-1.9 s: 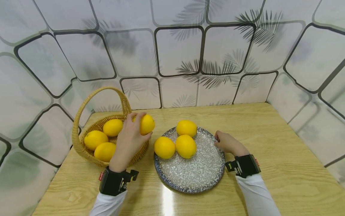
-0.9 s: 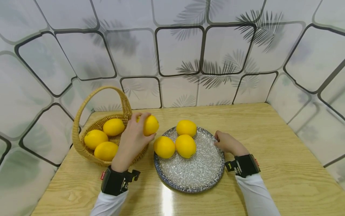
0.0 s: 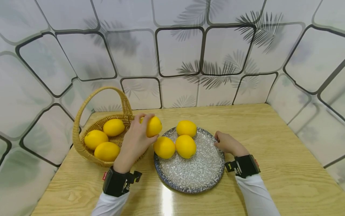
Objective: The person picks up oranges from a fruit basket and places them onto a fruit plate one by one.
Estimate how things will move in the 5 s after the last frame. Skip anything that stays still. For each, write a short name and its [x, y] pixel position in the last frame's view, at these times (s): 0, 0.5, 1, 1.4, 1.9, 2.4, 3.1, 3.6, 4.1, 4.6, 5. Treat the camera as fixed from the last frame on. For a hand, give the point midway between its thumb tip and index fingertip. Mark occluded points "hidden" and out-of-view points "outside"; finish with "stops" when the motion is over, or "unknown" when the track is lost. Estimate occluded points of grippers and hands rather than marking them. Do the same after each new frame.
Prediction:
yellow citrus fruit: [151, 126] [153, 127] [154, 127] [156, 127] [158, 128] [161, 129] [164, 131] [169, 132] [171, 133] [173, 134] [174, 135]
left hand: [156, 126] [158, 126] [159, 126] [160, 127] [162, 128] [165, 129] [169, 130] [174, 132] [176, 133] stops

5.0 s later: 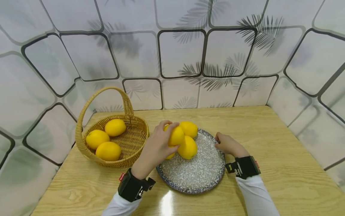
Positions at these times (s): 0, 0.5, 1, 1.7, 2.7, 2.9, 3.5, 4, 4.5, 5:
yellow citrus fruit: [175, 136] [176, 136] [178, 138] [183, 141] [183, 150] [182, 153] [182, 159] [182, 163] stops
left hand: [179, 135] [180, 136] [182, 137] [187, 141] [186, 152] [185, 154] [186, 161] [186, 165] stops

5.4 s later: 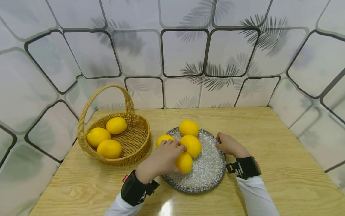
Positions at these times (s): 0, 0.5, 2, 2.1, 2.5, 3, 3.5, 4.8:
yellow citrus fruit: [109, 149] [109, 149] [109, 149] [109, 149] [109, 149] [114, 149] [117, 146] [140, 129]
left hand: [184, 162] [182, 161] [121, 125] [120, 126] [120, 134] [120, 141] [124, 142] [143, 127]

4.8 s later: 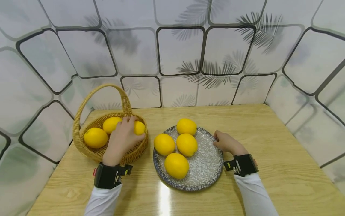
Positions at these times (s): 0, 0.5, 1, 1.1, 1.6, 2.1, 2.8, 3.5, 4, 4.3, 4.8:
yellow citrus fruit: [136, 128] [140, 124] [156, 124] [159, 124] [172, 125] [190, 127] [204, 131] [208, 139] [207, 141] stops
left hand: [140, 127] [144, 122] [161, 122] [164, 123] [178, 124] [195, 126] [209, 131] [213, 140] stops

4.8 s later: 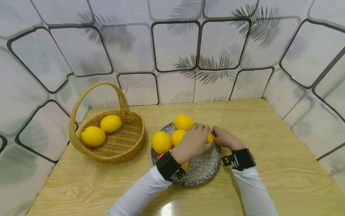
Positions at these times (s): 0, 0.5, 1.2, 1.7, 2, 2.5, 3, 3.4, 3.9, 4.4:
yellow citrus fruit: [111, 124] [111, 124] [111, 124] [111, 124] [111, 124] [111, 124] [111, 124] [111, 124] [115, 125] [118, 126]
left hand: [210, 135] [210, 134] [204, 130] [186, 123] [173, 117] [143, 106] [123, 104] [119, 110] [118, 114] [124, 119]

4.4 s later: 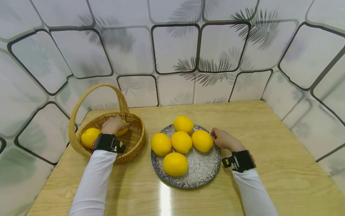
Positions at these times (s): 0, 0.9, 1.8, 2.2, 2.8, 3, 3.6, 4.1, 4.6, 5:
yellow citrus fruit: [118, 128] [120, 127] [118, 112] [121, 108] [130, 108] [134, 109] [148, 110] [159, 112] [166, 114] [171, 119]
left hand: [123, 120] [125, 120] [123, 106] [125, 104] [135, 105] [140, 106] [153, 107] [165, 110] [172, 113] [177, 117]

